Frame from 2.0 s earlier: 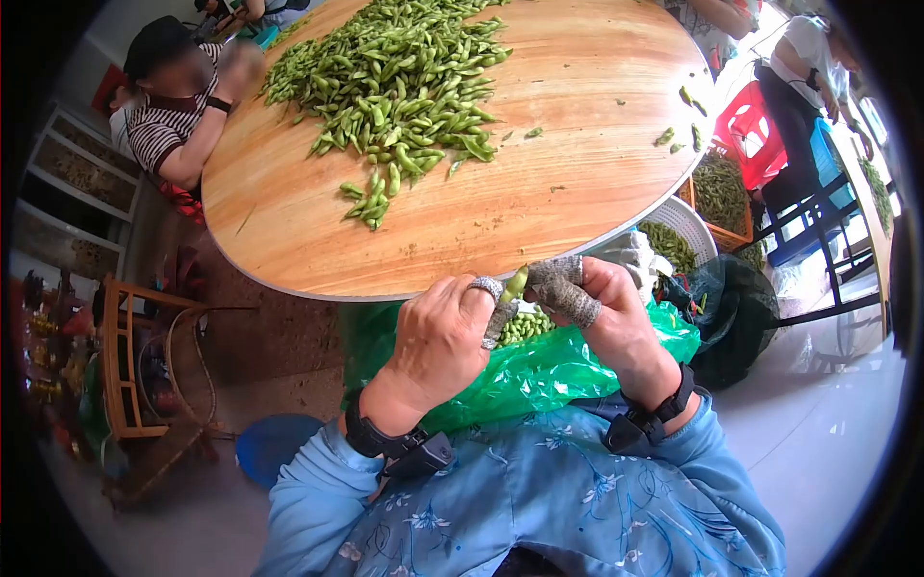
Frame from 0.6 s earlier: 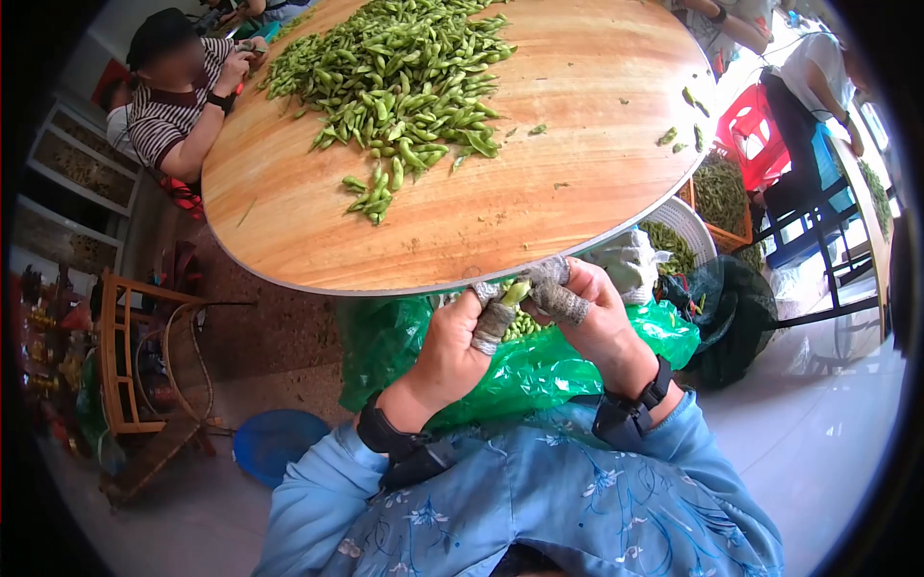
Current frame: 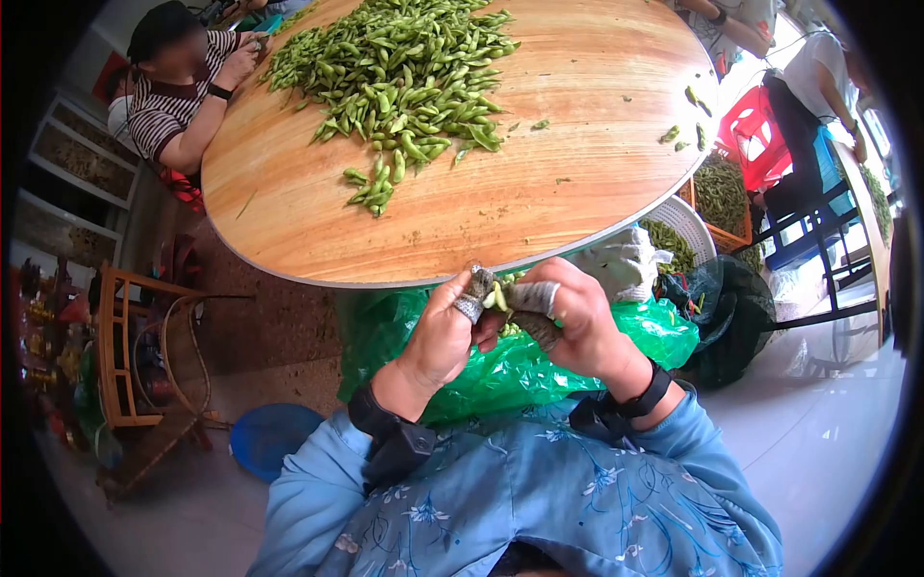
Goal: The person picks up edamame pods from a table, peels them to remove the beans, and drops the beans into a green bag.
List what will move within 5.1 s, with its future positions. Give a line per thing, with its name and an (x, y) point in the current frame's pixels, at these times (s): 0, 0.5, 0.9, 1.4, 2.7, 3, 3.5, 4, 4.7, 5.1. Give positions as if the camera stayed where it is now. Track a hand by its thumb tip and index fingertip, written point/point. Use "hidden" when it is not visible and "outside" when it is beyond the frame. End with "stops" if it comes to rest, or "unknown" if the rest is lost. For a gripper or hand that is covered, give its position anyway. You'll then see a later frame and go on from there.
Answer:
green edamame pod: (355, 176) (355, 176) (355, 176) (355, 176) hidden (449, 232) (510, 282) (505, 286) (509, 287) (502, 291)
left hand: (481, 274)/(503, 290) (496, 297)/(510, 297) (491, 303)/(508, 297) (495, 315)/(509, 298) (329, 177)/(335, 164) (429, 241)/(448, 248) (496, 299)/(502, 289) (494, 306)/(493, 282) (504, 299)/(504, 291) (484, 290)/(499, 293)
right hand: (520, 319)/(515, 293) (528, 320)/(524, 301) (523, 329)/(523, 315) (522, 325)/(528, 315) (638, 263)/(627, 251) (529, 282)/(514, 261) (529, 295)/(515, 288) (517, 288)/(510, 286) (523, 298)/(516, 291) (517, 303)/(511, 293)

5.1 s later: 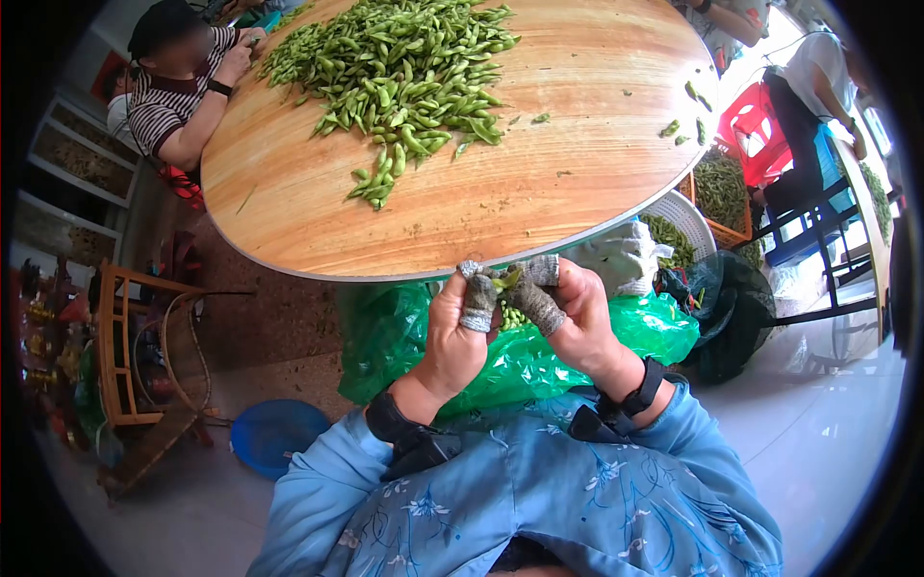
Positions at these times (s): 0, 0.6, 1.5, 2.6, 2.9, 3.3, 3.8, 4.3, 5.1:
left hand: (486, 282)/(500, 285) (502, 303)/(512, 296) (383, 173)/(372, 164) (509, 267)/(535, 297) (530, 304)/(534, 300) (524, 331)/(507, 306) (501, 325)/(501, 320) (521, 311)/(520, 288) (481, 271)/(504, 291)
right hand: (518, 295)/(512, 285) (517, 309)/(514, 300) (687, 250)/(678, 249) (564, 291)/(544, 258) (564, 287)/(551, 274) (558, 298)/(548, 299) (552, 299)/(545, 297) (545, 294)/(535, 283) (534, 300)/(528, 288)

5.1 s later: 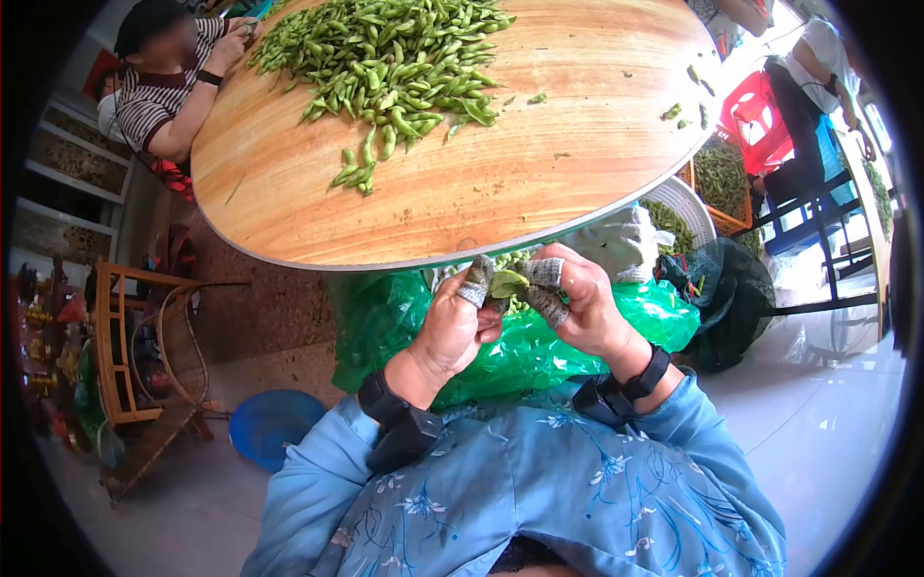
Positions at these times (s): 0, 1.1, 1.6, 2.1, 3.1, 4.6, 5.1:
green edamame pod: (507, 283) (512, 291) (498, 288) (641, 225) hidden hidden hidden
green edamame pod: hidden hidden hidden hidden hidden (519, 256) (488, 279)
left hand: (475, 258)/(499, 279) (505, 291)/(508, 277) (491, 283)/(505, 279) (504, 308)/(499, 277) (316, 124)/(315, 118) (503, 280)/(500, 276) (483, 311)/(472, 305)
right hand: (530, 289)/(524, 276) (527, 292)/(527, 287) (520, 303)/(528, 302) (652, 226)/(649, 226) (638, 236)/(638, 236) (532, 269)/(523, 262) (504, 286)/(503, 300)

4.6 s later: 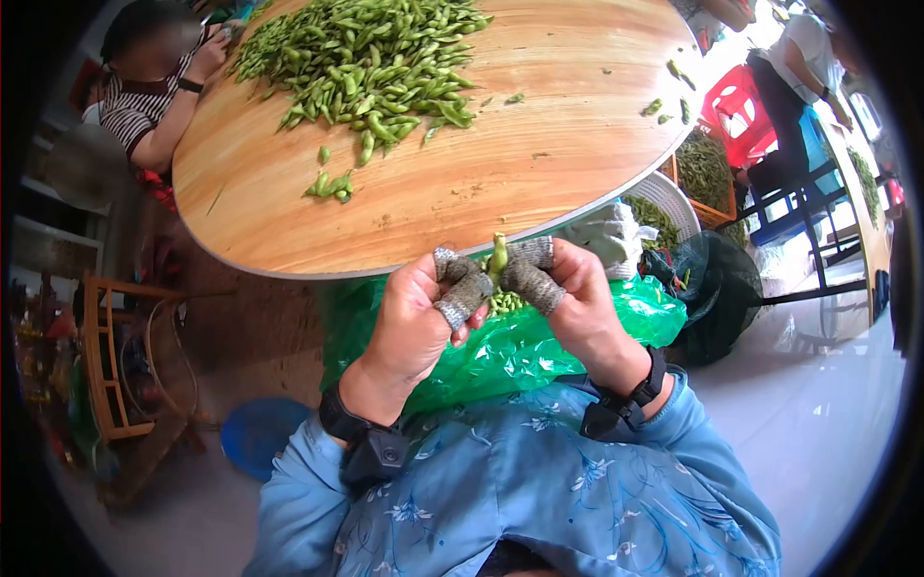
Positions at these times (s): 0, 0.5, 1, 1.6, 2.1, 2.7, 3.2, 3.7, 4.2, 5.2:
green edamame pod: (498, 258) (469, 282) (476, 287) (473, 302) (474, 294) (475, 302) (467, 304) (705, 195) hidden hidden
left hand: (484, 283)/(480, 279) (465, 315)/(454, 310) (433, 280)/(478, 299) (460, 307)/(471, 309) (464, 308)/(480, 291) (472, 315)/(479, 301) (465, 307)/(484, 281) (443, 315)/(446, 300) (482, 370)/(487, 363) (452, 298)/(448, 296)
right hand: (512, 271)/(503, 264) (485, 289)/(485, 303) (495, 300)/(479, 293) (491, 307)/(479, 299) (486, 299)/(482, 290) (489, 313)/(503, 310) (498, 314)/(508, 307) (719, 218)/(712, 220) (492, 295)/(491, 287) (485, 296)/(487, 293)

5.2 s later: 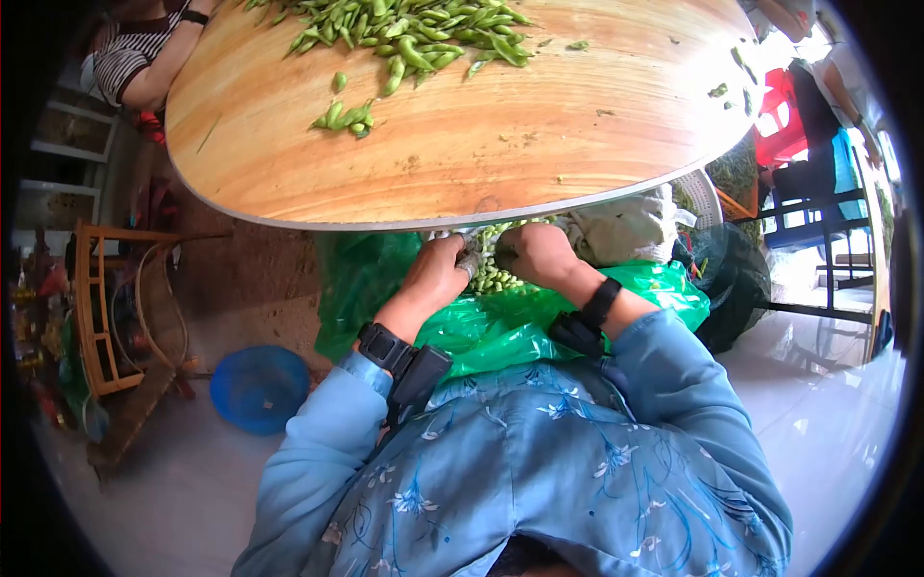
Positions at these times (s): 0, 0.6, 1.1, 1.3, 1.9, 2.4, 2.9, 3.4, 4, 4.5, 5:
small green edamame piece: hidden hidden hidden hidden (542, 275) (544, 287) (541, 297) (540, 296) (540, 273) (541, 274) (540, 289)
left hand: (473, 259)/(467, 256) (505, 276)/(505, 274) (503, 291)/(502, 288) (506, 295)/(509, 302) (534, 298)/(535, 291) (530, 305)/(533, 295) (537, 319)/(516, 313) (522, 318)/(516, 311) (541, 287)/(543, 257) (525, 282)/(530, 260) (532, 291)/(528, 292)
right hand: (509, 260)/(511, 256) (522, 292)/(528, 280) (543, 296)/(548, 286) (537, 294)/(547, 290) (587, 293)/(563, 269) (576, 294)/(558, 283) (563, 300)/(550, 289) (558, 299)/(549, 291) (565, 289)/(551, 268) (568, 275)/(556, 257) (562, 297)/(551, 283)

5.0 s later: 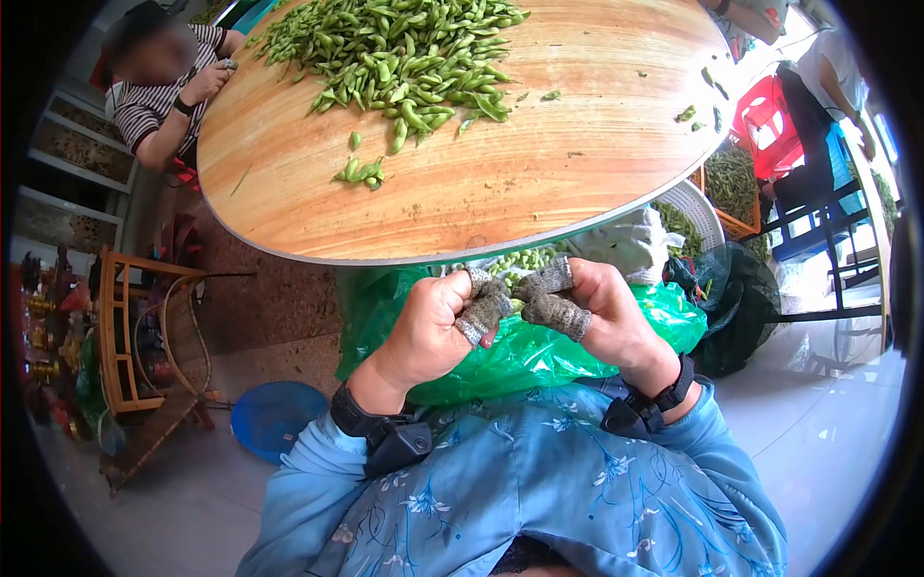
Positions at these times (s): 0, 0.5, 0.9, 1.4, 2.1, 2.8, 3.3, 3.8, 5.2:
small green edamame piece: (515, 304) (517, 309) (516, 294) (517, 290) (520, 285) (520, 305) (512, 311) hidden hidden
left hand: (508, 306)/(507, 308) (507, 311)/(502, 311) (497, 293)/(505, 289) (507, 291)/(506, 264) (507, 300)/(505, 267) (514, 309)/(504, 270) (508, 318)/(502, 270) (490, 301)/(496, 282) (405, 141)/(390, 128)
right hand: (533, 310)/(526, 300) (538, 310)/(529, 303) (528, 299)/(524, 295) (524, 300)/(521, 284) (539, 290)/(532, 280) (530, 305)/(520, 297) (526, 305)/(516, 302) (507, 307)/(507, 298) (595, 121)/(593, 100)

